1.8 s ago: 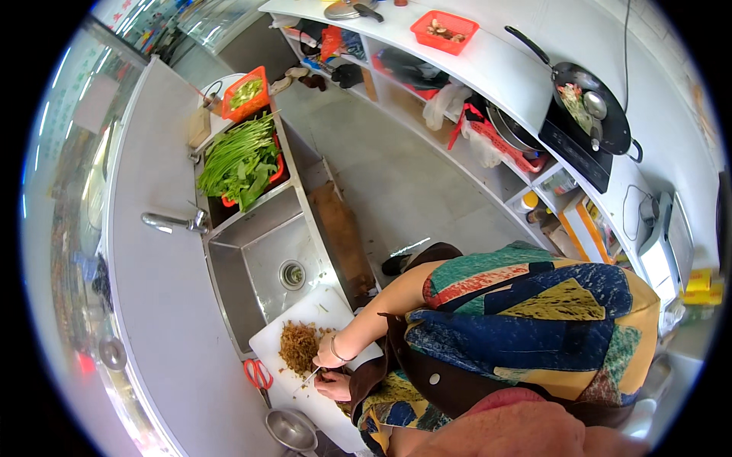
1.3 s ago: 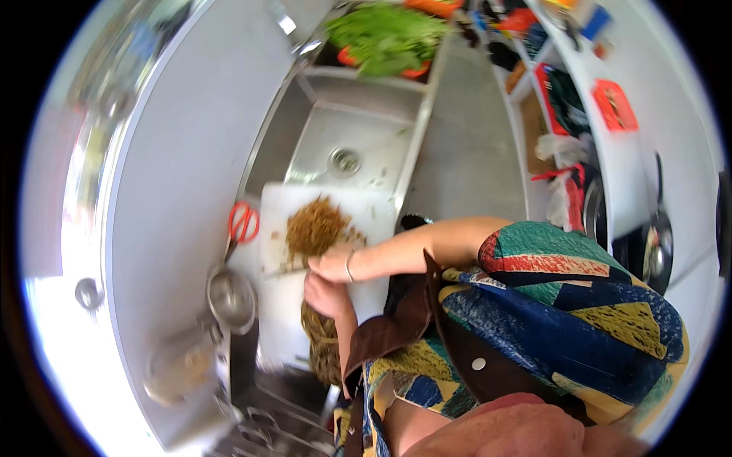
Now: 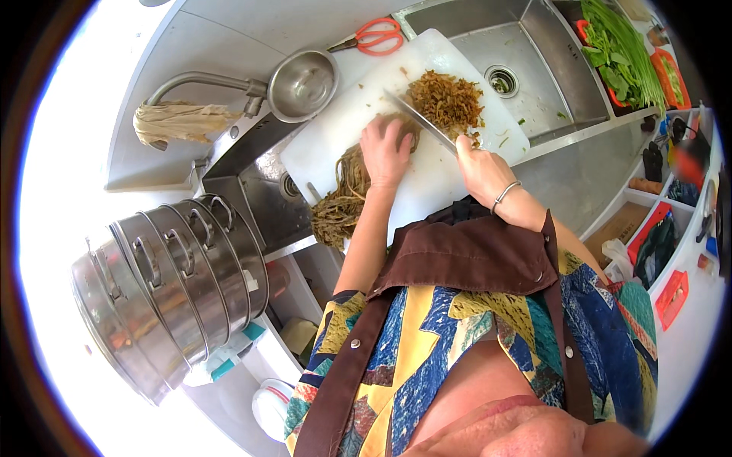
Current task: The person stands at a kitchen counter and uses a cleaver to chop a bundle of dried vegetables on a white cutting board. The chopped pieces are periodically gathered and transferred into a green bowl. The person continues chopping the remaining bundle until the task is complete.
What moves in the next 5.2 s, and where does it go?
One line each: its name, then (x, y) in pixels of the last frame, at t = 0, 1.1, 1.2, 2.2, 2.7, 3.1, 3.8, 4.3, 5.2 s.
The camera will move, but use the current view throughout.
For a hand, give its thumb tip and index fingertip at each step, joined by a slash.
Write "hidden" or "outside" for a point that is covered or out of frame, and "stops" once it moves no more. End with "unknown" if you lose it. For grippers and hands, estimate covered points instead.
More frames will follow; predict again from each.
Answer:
steel cleaver: (423, 122) (396, 97) (427, 123) (396, 101) (422, 121) (423, 120) (376, 96) (429, 117) (471, 99)
left hand: (408, 137)/(401, 122) (411, 137)/(410, 127) (412, 138)/(412, 128) (411, 139)/(404, 118) (417, 144)/(394, 110) (409, 146)/(395, 115) (409, 148)/(401, 125) (415, 157)/(410, 125) (459, 128)/(454, 127)
right hand: (463, 158)/(469, 152) (437, 127)/(441, 120) (457, 146)/(460, 138) (440, 133)/(438, 125) (459, 151)/(461, 142) (460, 152)/(464, 142) (416, 121)/(417, 114) (464, 144)/(469, 136) (495, 144)/(488, 134)

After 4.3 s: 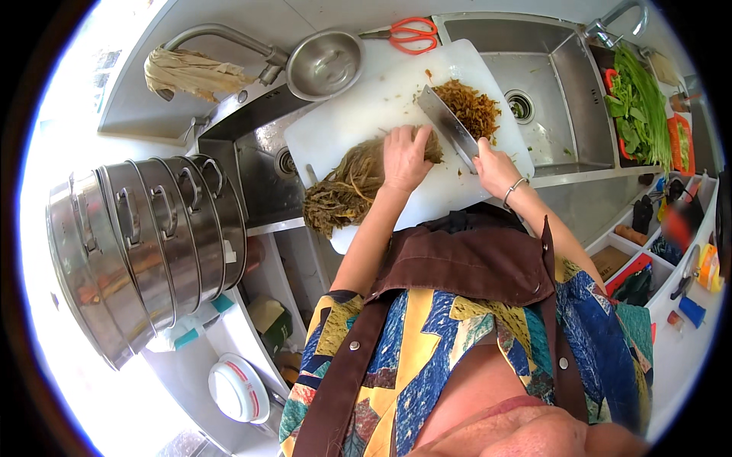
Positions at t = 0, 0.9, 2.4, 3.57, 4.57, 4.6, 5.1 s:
steel cleaver: (450, 126) (498, 122) (557, 170) (558, 205) (552, 202) (556, 207) (563, 137)
bundle of dried vegetables: (355, 181) (370, 175) stops
left hand: (426, 160)/(429, 129) (479, 145)/(474, 143) (463, 170)/(459, 156) stops
right hand: (476, 160)/(483, 153) (510, 170)/(505, 158) (569, 195)/(570, 190) (577, 246)/(580, 239) (573, 242)/(576, 239) (574, 244)/(577, 241) (569, 157)/(570, 157)

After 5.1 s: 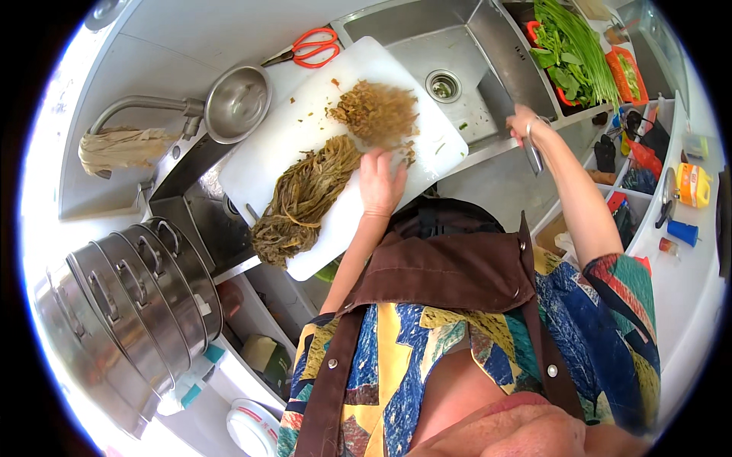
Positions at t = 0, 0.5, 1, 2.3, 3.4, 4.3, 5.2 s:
steel cleaver: (499, 103) (507, 159) (484, 103) (498, 35) (473, 40) (469, 32) (361, 140)
bundle of dried vegetables: (305, 200) (305, 200) (305, 200) (305, 200) (305, 200) (305, 200) (290, 209)
left hand: (400, 168)/(391, 157) (401, 168)/(391, 157) (486, 133)/(486, 135) (485, 26)/(490, 23) (471, 63)/(465, 59) (465, 95)/(449, 84) (356, 152)/(347, 145)
right hand: (510, 120)/(512, 120) (536, 191)/(535, 189) (492, 135)/(503, 128) (505, 1)/outside outside (483, 61)/(480, 62) (419, 162)/(414, 152)

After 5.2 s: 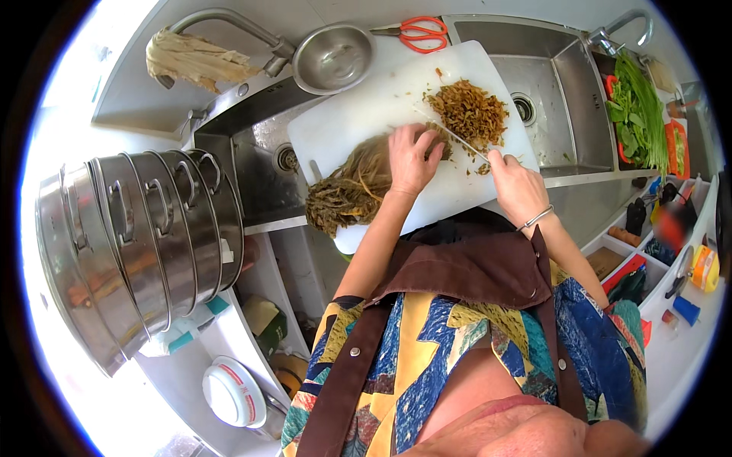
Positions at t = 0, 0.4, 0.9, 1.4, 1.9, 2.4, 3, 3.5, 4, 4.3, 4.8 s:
steel cleaver: (454, 136) (444, 139) (427, 126) (436, 130) (450, 111) (461, 130) (454, 136) (440, 113) (444, 117) (459, 123) (449, 139)
left hand: (439, 146)/(435, 136) (435, 149)/(435, 140) (442, 150)/(443, 139) (443, 150)/(443, 138) (437, 148)/(431, 124) (437, 143)/(432, 121) (436, 145)/(441, 131) (437, 143)/(442, 131) (441, 146)/(440, 127) (439, 153)/(441, 133) (438, 150)/(438, 135)
right hand: (501, 174)/(500, 164) (500, 172)/(500, 164) (481, 149)/(479, 141) (484, 154)/(484, 148) (482, 143)/(490, 141) (496, 180)/(496, 166) (489, 183)/(490, 172) (474, 151)/(477, 143) (480, 161)/(480, 152) (494, 166)/(494, 157) (502, 167)/(501, 160)

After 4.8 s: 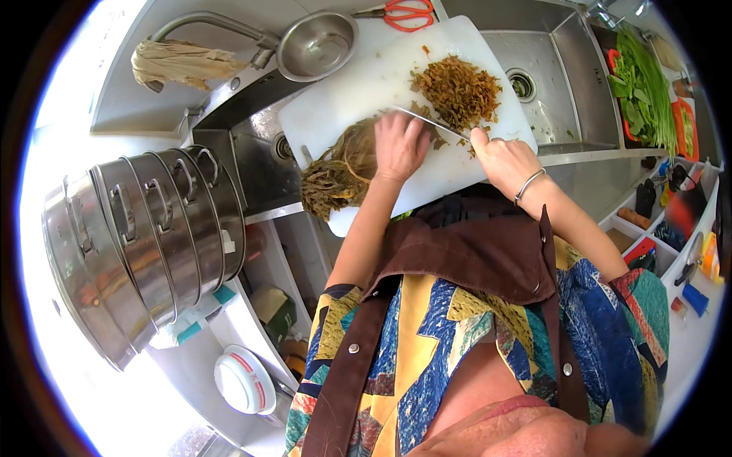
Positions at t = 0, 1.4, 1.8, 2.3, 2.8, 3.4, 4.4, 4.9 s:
steel cleaver: (432, 122) (410, 100) (441, 102) (443, 100) (443, 98) (442, 99) (434, 118) (405, 86)
bundle of dried vegetables: (351, 165) (349, 164) (346, 163) (367, 150) (370, 147) (364, 157) (351, 167) (355, 168)
left hand: (425, 135)/(423, 120) (431, 143)/(424, 121) (426, 130)/(399, 96) (366, 192)/(350, 155) (379, 188)/(384, 169) (383, 129)/(365, 119) (413, 124)/(411, 118) (419, 126)/(418, 120)
right hand: (489, 150)/(487, 142) (462, 131)/(460, 121) (471, 136)/(479, 129) (472, 132)/(480, 126) (472, 130)/(479, 125) (470, 131)/(477, 127) (476, 162)/(476, 153) (442, 125)/(443, 116)

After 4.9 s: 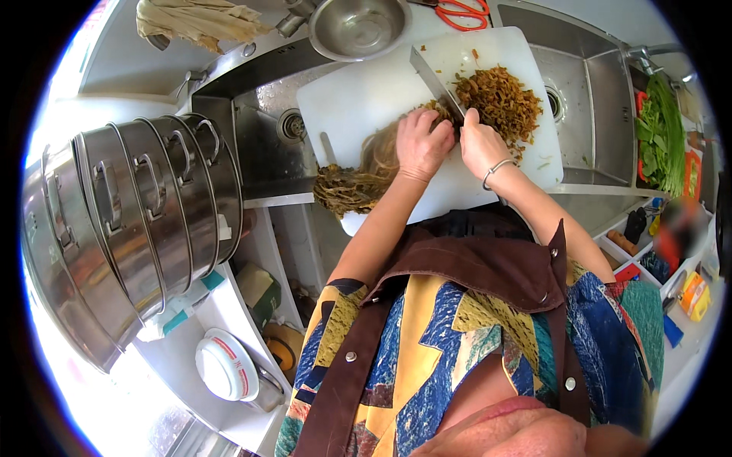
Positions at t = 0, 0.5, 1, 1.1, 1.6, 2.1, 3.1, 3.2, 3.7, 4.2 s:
steel cleaver: (438, 86) (454, 111) (474, 114) (474, 114) (470, 119) (463, 133) (432, 103) (442, 103) (473, 122) (464, 131)
left hand: (446, 130)/(447, 125) (449, 132)/(446, 125) (442, 133)/(436, 111) (439, 131)/(433, 109) (446, 147)/(444, 121) (445, 149)/(447, 127) (448, 154)/(450, 128) (447, 150)/(448, 124) (442, 135)/(435, 106) (438, 132)/(444, 115)
right hand: (470, 133)/(472, 125) (484, 161)/(488, 150) (503, 162)/(505, 155) (506, 162)/(507, 154) (514, 167)/(514, 160) (514, 166)/(514, 159) (479, 138)/(481, 132) (482, 141)/(485, 135) (505, 170)/(508, 165) (497, 179)/(502, 173)

